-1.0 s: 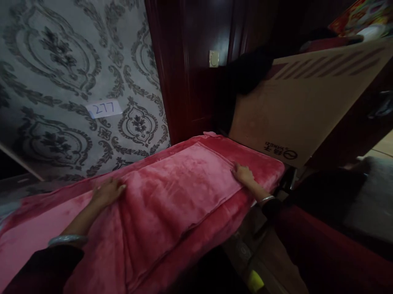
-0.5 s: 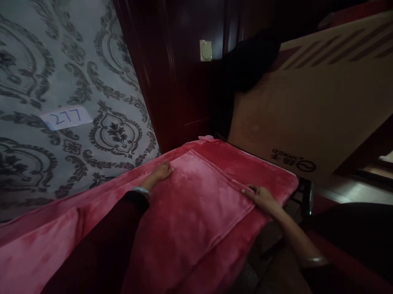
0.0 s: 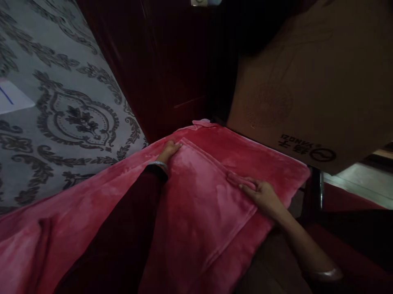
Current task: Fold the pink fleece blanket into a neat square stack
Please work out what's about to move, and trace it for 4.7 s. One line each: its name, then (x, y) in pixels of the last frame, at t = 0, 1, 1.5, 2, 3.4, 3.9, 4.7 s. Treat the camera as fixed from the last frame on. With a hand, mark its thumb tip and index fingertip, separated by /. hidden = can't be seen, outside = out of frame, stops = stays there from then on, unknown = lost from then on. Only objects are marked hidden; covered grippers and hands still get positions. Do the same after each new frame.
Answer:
pink fleece blanket: (154, 245) (148, 246) (133, 262) (115, 275) outside outside outside
right hand: (239, 184)/(236, 182) (249, 179)/(250, 179) unknown

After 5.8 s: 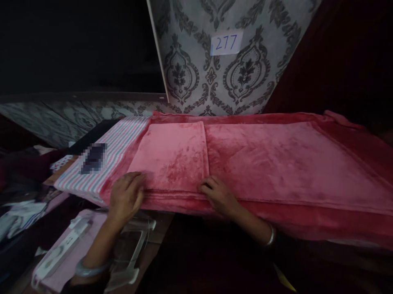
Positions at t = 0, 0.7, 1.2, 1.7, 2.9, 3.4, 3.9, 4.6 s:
pink fleece blanket: (226, 161) (225, 161) (224, 161) (221, 162) (218, 155) hidden hidden (210, 161)
left hand: (143, 186)/(148, 176) (190, 194)/(191, 177) (186, 158)/(192, 152) (203, 131)/(202, 127) (211, 137)/(207, 131) (209, 137)/(206, 132) (212, 131)/(212, 132) (224, 131)/(221, 128)
right hand: (205, 190)/(198, 191) (191, 178)/(189, 161) (191, 185)/(191, 168) (191, 188)/(189, 170) (322, 167)/(326, 153) unknown

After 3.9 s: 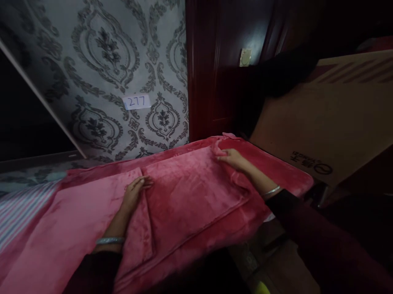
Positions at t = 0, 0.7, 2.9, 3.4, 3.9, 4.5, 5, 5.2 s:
pink fleece blanket: hidden (161, 207) (152, 211) (150, 215) (150, 209) stops
left hand: (146, 180)/(150, 178) (161, 174)/(159, 171) (158, 178)/(154, 167) (155, 174)/(151, 165) (157, 177)/(158, 169) (175, 248)/(174, 230) (173, 244)/(177, 228) (168, 240)/(176, 230)

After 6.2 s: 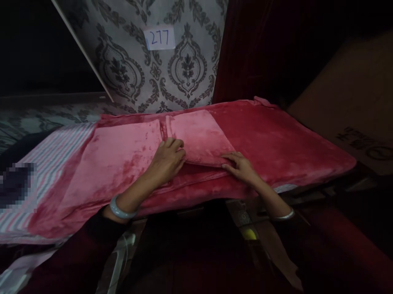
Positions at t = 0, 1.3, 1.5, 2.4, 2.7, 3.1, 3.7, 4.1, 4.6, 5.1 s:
pink fleece blanket: (163, 147) (161, 155) (161, 153) (163, 158) (163, 158) (165, 157) (164, 157) (166, 157) (158, 157) (160, 158)
left hand: (184, 157)/(184, 159) (175, 186)/(181, 188) (164, 159)/(170, 159) (167, 127)/(167, 120) (187, 137)/(185, 128) (148, 149)/(151, 144) (93, 198)/(93, 187) (89, 211)/(89, 195) (111, 202)/(104, 185) (79, 222)/(80, 200)
right hand: (222, 164)/(218, 157) (195, 166)/(189, 157) (178, 181)/(169, 170) (176, 188)/(169, 173) (177, 188)/(170, 172) (180, 186)/(172, 174) (162, 160)/(155, 150) (161, 164)/(159, 148) (142, 157)/(141, 150) (158, 162)/(156, 159)

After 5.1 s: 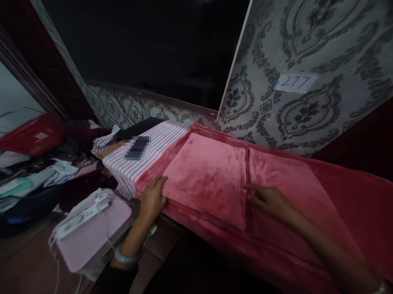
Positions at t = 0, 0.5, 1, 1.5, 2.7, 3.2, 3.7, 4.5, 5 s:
pink fleece blanket: (246, 186) (238, 183) (224, 179) (215, 176) (241, 186) (242, 183) (242, 185) (236, 183) (229, 183)
left hand: (161, 194)/(167, 178) (157, 197)/(166, 177) (155, 199)/(165, 180) (149, 193)/(154, 181) (185, 188)/(186, 171) (213, 207)/(216, 189) (218, 208)/(225, 202) (237, 180)/(239, 167) (266, 165)/(265, 152)
right hand: (246, 191)/(239, 184) (211, 144)/(209, 138) (198, 141)/(199, 142) unknown

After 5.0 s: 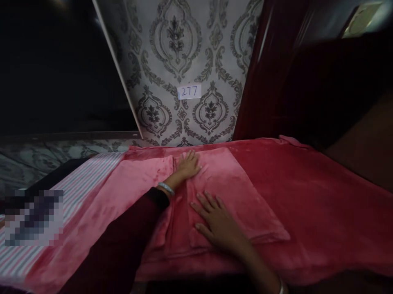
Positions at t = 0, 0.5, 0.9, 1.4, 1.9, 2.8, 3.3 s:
pink fleece blanket: (179, 200) (178, 199) (172, 202) (173, 204) (176, 203) (179, 196) (179, 191)
left hand: (200, 168)/(198, 156) (199, 167)/(191, 158) (188, 161)/(186, 152) (186, 161)/(187, 155) (209, 175)/(201, 161) (216, 189)/(209, 171) (221, 226)/(218, 195)

